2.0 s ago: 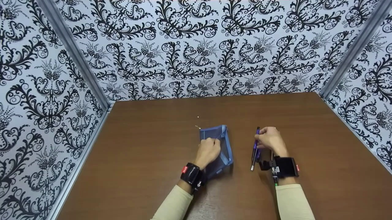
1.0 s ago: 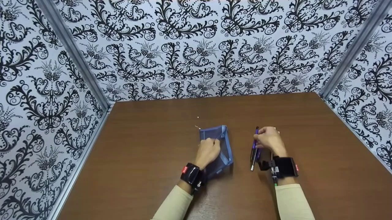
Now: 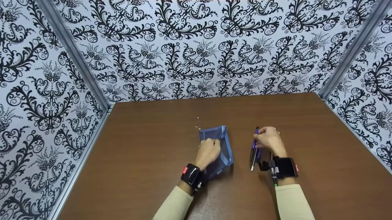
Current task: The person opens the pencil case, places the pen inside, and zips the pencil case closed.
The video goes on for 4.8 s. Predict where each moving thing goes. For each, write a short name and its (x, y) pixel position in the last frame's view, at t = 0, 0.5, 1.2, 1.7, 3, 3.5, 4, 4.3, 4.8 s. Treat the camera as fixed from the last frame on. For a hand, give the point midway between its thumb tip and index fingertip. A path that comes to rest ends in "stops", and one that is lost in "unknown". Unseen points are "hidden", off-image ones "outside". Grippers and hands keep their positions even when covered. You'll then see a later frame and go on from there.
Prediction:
blue and black pen: (254, 145) (253, 144) (253, 144) (252, 143) (247, 140) (245, 139) (244, 139) stops
right hand: (257, 137) (256, 137) (256, 137) (255, 136) (251, 132) (250, 132) (248, 132) stops

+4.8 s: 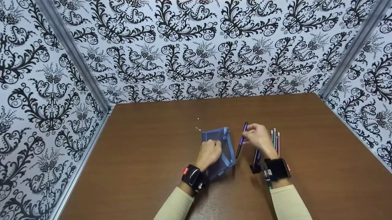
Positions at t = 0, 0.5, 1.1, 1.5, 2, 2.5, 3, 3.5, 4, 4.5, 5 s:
blue and black pen: (242, 140) (242, 140) (240, 140) (239, 140) (237, 142) stops
right hand: (246, 133) (245, 133) (244, 133) (242, 134) (241, 134) (240, 135) stops

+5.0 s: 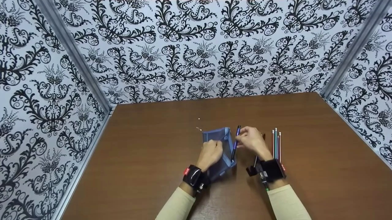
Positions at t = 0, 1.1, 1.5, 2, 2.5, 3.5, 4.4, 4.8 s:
right hand: (239, 137) (237, 139) (237, 140) (236, 140) (235, 140) (234, 143) stops

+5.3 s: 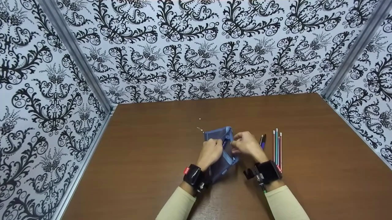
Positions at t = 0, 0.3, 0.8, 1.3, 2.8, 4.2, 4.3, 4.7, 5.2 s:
right hand: (234, 143) (235, 142) (237, 143) (241, 143) (254, 148) (259, 148) (260, 148) stops

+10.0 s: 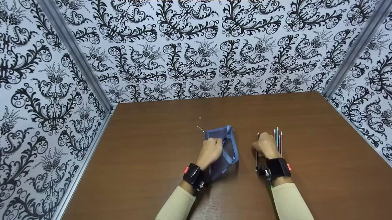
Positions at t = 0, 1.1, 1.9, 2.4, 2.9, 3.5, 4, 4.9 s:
black pencil with white end: (257, 152) (256, 152) (254, 147) stops
right hand: (258, 148) (256, 148) (254, 143) stops

